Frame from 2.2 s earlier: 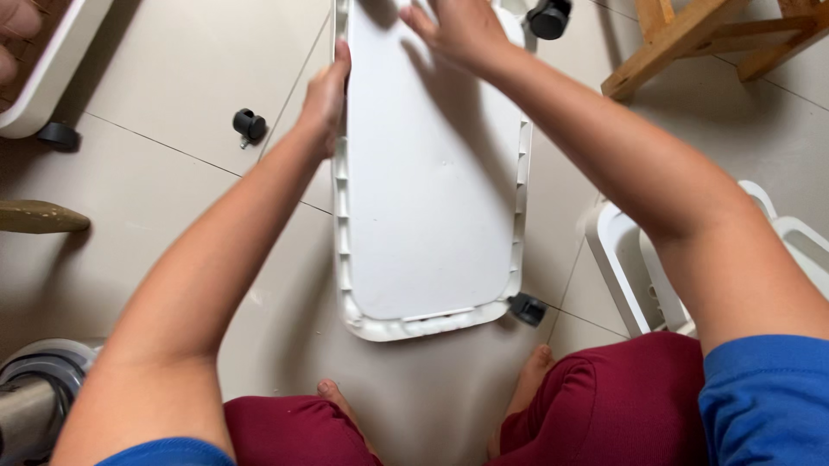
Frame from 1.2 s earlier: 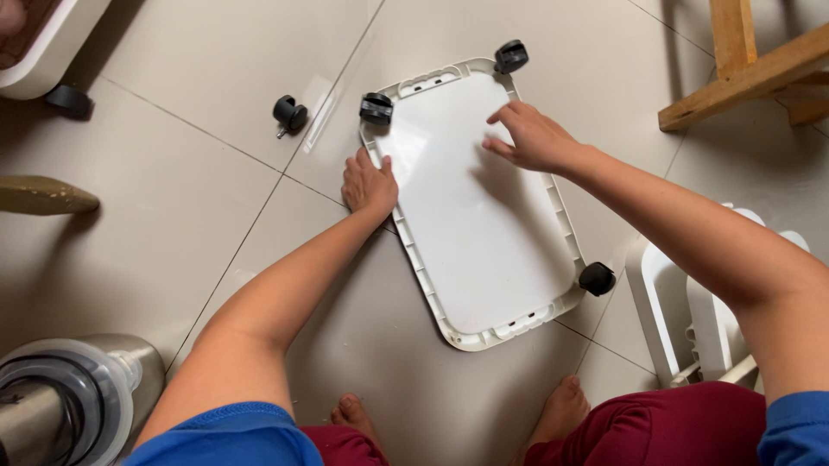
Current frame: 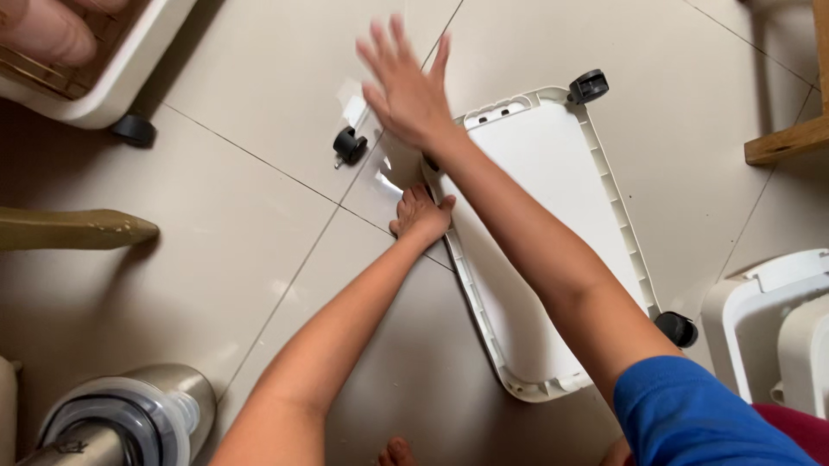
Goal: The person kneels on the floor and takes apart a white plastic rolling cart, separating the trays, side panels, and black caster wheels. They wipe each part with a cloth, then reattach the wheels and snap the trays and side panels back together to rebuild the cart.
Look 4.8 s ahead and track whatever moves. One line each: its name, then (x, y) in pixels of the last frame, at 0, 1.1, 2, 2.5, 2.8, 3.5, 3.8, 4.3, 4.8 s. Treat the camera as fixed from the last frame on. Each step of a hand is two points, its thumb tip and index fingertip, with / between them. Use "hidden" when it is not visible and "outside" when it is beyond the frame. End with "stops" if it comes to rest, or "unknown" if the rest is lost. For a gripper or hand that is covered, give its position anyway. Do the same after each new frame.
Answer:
white plastic base tray: (551, 220) (551, 217) (542, 212) (538, 232) stops
left hand: (453, 195)/(420, 186) (457, 193)/(430, 181) (453, 196)/(426, 179) (413, 85)/(401, 79) (435, 135)/(431, 131) (424, 203)/(410, 177) (413, 185)/(392, 162) (456, 161)/(459, 151) (449, 168)/(457, 159)
right hand: (369, 88)/(366, 44) (409, 145)/(431, 118) (417, 159)/(432, 131) (386, 117)/(398, 110) (389, 147)/(401, 136) (398, 125)/(415, 151) (393, 145)/(418, 163) (399, 175)/(411, 180) (399, 177)/(408, 179)

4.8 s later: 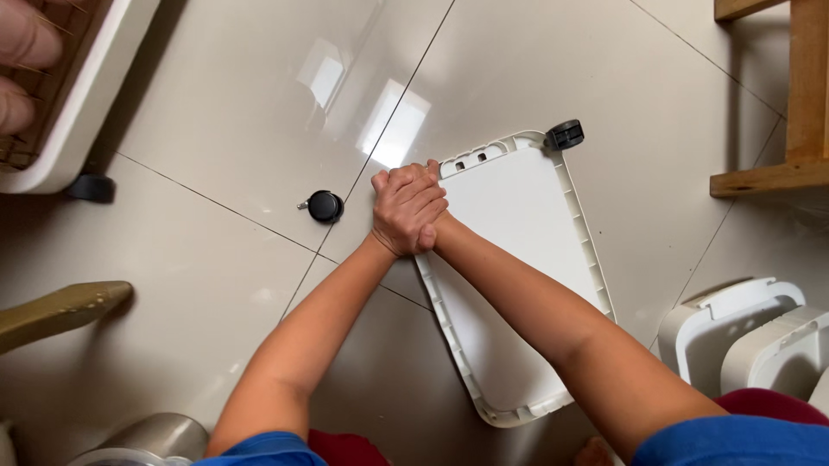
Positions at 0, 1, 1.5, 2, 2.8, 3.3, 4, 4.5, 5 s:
black caster wheel: (324, 206) (543, 416) (513, 465) outside outside (575, 426) hidden hidden outside
left hand: (435, 220)/(442, 203) (514, 380)/(510, 334) (480, 441)/(487, 419) (485, 455)/(486, 429) (482, 412)/(470, 389) (519, 332)/(505, 309) (523, 329)/(505, 317) (526, 343)/(508, 331) (483, 269)/(471, 265)
right hand: (379, 206)/(389, 203) (552, 277)/(532, 278) (493, 446)/(502, 417) (488, 452)/(493, 434) (494, 431)/(505, 411) (543, 344)/(543, 337) (528, 285)/(538, 281) (526, 286)/(541, 275) (685, 215)/(697, 197)

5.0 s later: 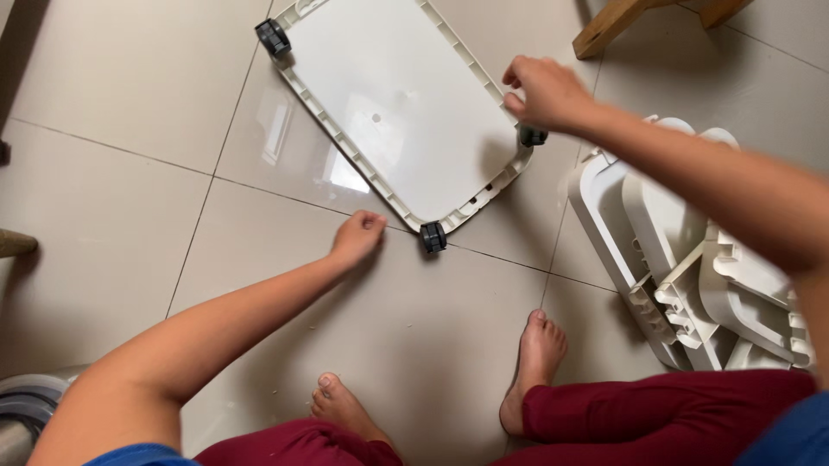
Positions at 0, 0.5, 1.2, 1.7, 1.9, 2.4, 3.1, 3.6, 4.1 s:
white plastic base tray: (399, 104) (399, 104) (385, 89) (338, 29) (329, 60) (347, 107) (357, 114) (366, 152) (366, 152)
black caster wheel: (433, 237) (433, 237) (434, 230) (445, 161) hidden hidden hidden hidden hidden
left hand: (385, 218)/(380, 223) (381, 242)/(366, 238) (390, 246)/(379, 242) (406, 181)/(414, 174) (405, 159)/(424, 155) (354, 203)/(355, 200) (361, 163)/(343, 158) (257, 214)/(291, 181) unknown
right hand: (508, 99)/(512, 82) (464, 97)/(474, 92) (436, 61)/(436, 74) (419, 91)/(409, 54) (421, 135)/(412, 92) (411, 185)/(400, 158) (414, 173)/(423, 166) (297, 146)/(282, 174) (236, 162)/(235, 154)

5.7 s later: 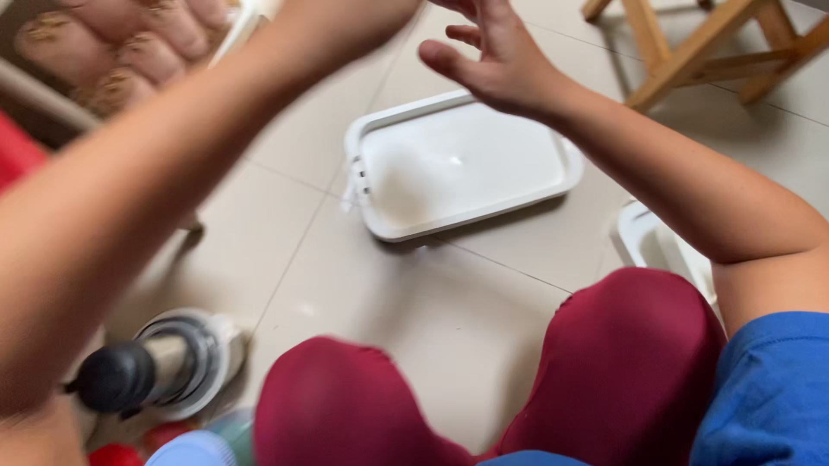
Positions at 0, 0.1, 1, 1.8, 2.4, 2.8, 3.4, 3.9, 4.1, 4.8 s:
white plastic base tray: (460, 162) (460, 162) (443, 176) (466, 184) (469, 186) (461, 194) (460, 188) (462, 191) (465, 192) (456, 193)
purple and gray cloth: hidden hidden (533, 130) (428, 176) (385, 173) (441, 148) (498, 115) (515, 105) (540, 128) (500, 150)
right hand: (435, 50)/outside (465, 52)/(478, 15) (503, 144)/(516, 114) (421, 197)/(405, 181) (370, 181)/(352, 168) (415, 150)/(400, 131) (472, 133)/(462, 109) (503, 118)/(493, 102) (543, 121)/(546, 102) (508, 165)/(495, 146)

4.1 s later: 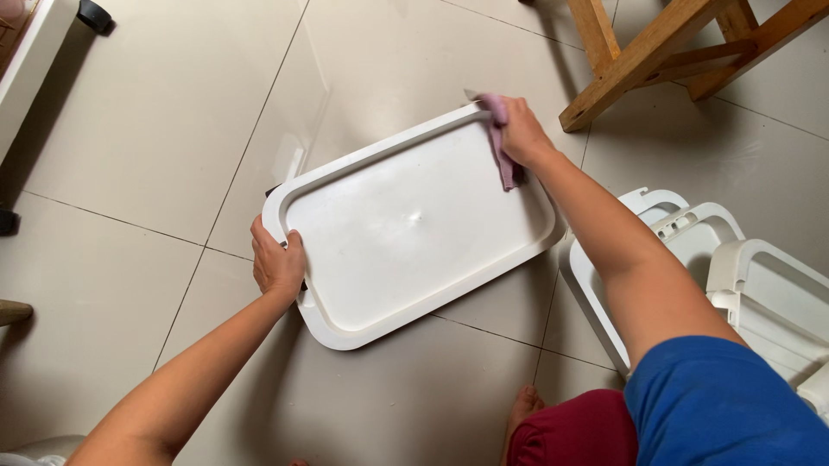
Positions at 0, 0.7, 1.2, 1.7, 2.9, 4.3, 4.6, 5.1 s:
purple and gray cloth: (497, 132) (453, 165) (458, 157) (324, 255) (566, 140) (546, 177) (444, 289) (406, 257)
left hand: (294, 234)/(259, 217) (289, 234)/(252, 218) (258, 230)/(260, 220) (259, 228)/(260, 222) (333, 236)/(305, 203) (430, 294)/(424, 271) (427, 294)/(420, 257) (323, 293)/(305, 272)
right hand: (501, 124)/(504, 99) (463, 184)/(447, 160) (457, 153)/(461, 123) (307, 267)/(292, 249) (547, 135)/(552, 137) (530, 198)/(538, 172) (468, 265)/(454, 253) (406, 293)/(394, 280)

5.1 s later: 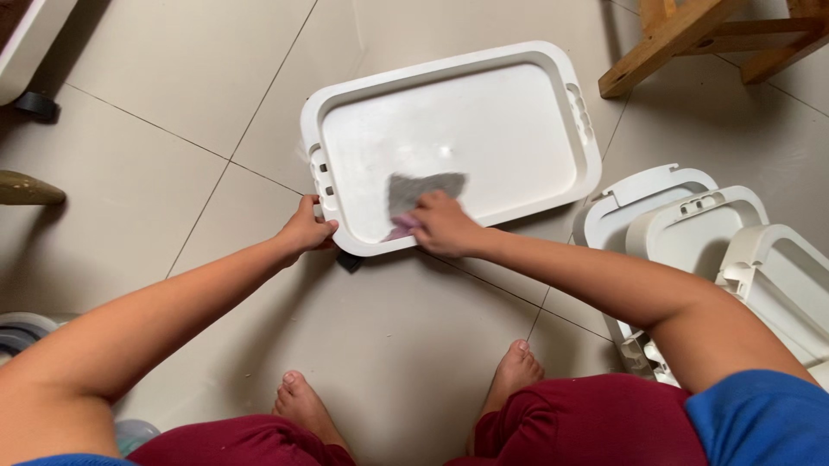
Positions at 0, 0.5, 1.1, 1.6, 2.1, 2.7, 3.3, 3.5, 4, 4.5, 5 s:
white plastic base tray: (448, 149) (476, 153) (502, 131) stops
purple and gray cloth: (421, 198) (346, 163) (565, 204) outside outside outside (562, 172) outside (388, 233) (394, 52) (392, 89)
white ribbed side panel: outside outside outside outside outside outside (457, 140) (430, 154) (380, 106) (393, 158) (374, 161)
left hand: (336, 223)/(320, 202) (342, 214)/(336, 202) (286, 170)/(263, 144) (458, 209)/(460, 171) (468, 217)/(471, 200) (530, 190)/(527, 164) (396, 46)/(443, 67) (381, 49)/(424, 69) (303, 29)/(359, 40) (336, 51)/(373, 57) (313, 46)/(381, 78)
right hand: (416, 232)/(406, 220) (337, 189)/(328, 170) (567, 214)/(576, 209) outside outside outside (552, 145)/(560, 121) outside (394, 269)/(369, 254) (393, 111)/(372, 56) (382, 148)/(369, 108)

